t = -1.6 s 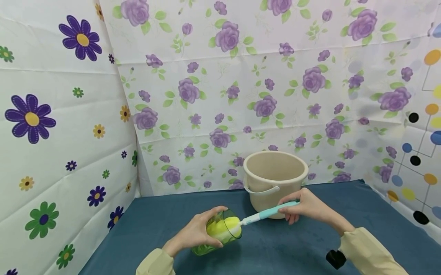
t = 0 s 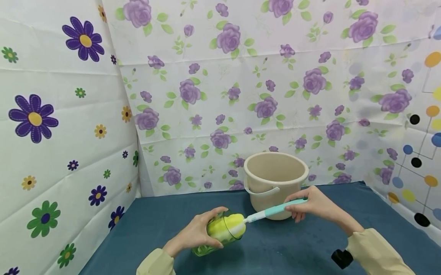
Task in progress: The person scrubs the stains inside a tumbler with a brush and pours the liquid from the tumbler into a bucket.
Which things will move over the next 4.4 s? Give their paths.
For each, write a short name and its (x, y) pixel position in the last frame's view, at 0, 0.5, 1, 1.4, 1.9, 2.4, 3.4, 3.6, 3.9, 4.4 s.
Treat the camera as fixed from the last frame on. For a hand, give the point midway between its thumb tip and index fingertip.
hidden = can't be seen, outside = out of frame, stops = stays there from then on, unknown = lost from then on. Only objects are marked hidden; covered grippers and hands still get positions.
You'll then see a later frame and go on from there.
yellow sponge brush with teal handle: (258, 216) (259, 213) (262, 215) (262, 211) (266, 210) (266, 214) (254, 218) (252, 218) (250, 219) (246, 221)
right hand: (283, 205) (283, 201) (287, 202) (287, 199) (291, 199) (291, 201) (279, 205) (276, 206) (273, 206) (268, 208)

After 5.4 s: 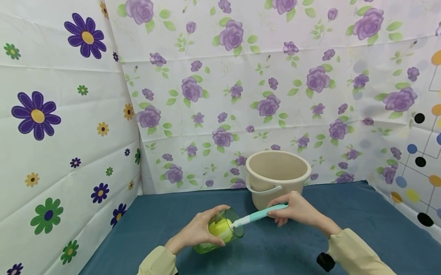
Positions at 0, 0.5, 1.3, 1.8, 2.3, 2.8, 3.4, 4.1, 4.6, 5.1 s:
yellow sponge brush with teal handle: (243, 221) (245, 222) (248, 218) (251, 218) (253, 215) (255, 214) (256, 217) (257, 212) (260, 213) (261, 215)
right hand: (264, 210) (267, 210) (271, 206) (274, 206) (275, 204) (278, 203) (280, 204) (281, 200) (285, 202) (287, 202)

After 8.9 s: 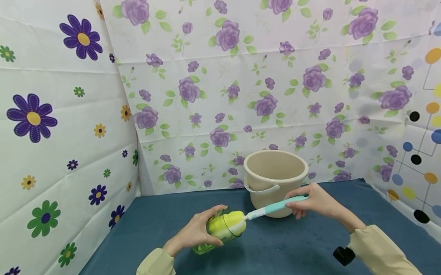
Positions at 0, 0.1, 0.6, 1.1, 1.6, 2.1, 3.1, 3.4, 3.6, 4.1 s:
yellow sponge brush with teal handle: (257, 213) (257, 212) (257, 210) (261, 210) (265, 212) (264, 209) (267, 207) (268, 210) (267, 211) (260, 212)
right hand: (282, 201) (282, 201) (281, 199) (285, 199) (290, 199) (290, 198) (292, 197) (292, 198) (292, 198) (286, 199)

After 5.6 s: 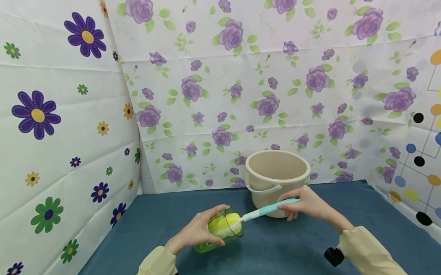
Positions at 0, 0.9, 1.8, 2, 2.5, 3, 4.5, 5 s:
yellow sponge brush with teal handle: (252, 215) (248, 218) (252, 218) (252, 218) (254, 213) (257, 215) (263, 214) (263, 210)
right hand: (274, 204) (271, 206) (275, 206) (275, 205) (277, 202) (281, 203) (288, 201) (288, 198)

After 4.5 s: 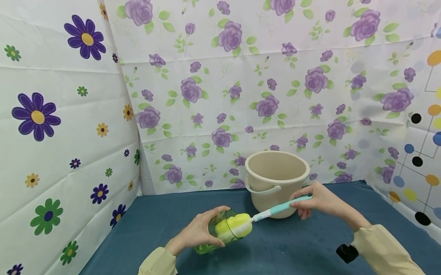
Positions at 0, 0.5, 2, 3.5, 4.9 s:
yellow sponge brush with teal handle: (263, 215) (262, 211) (265, 209) (271, 212) (305, 220)
right hand: (287, 201) (287, 199) (290, 198) (298, 201) (332, 209)

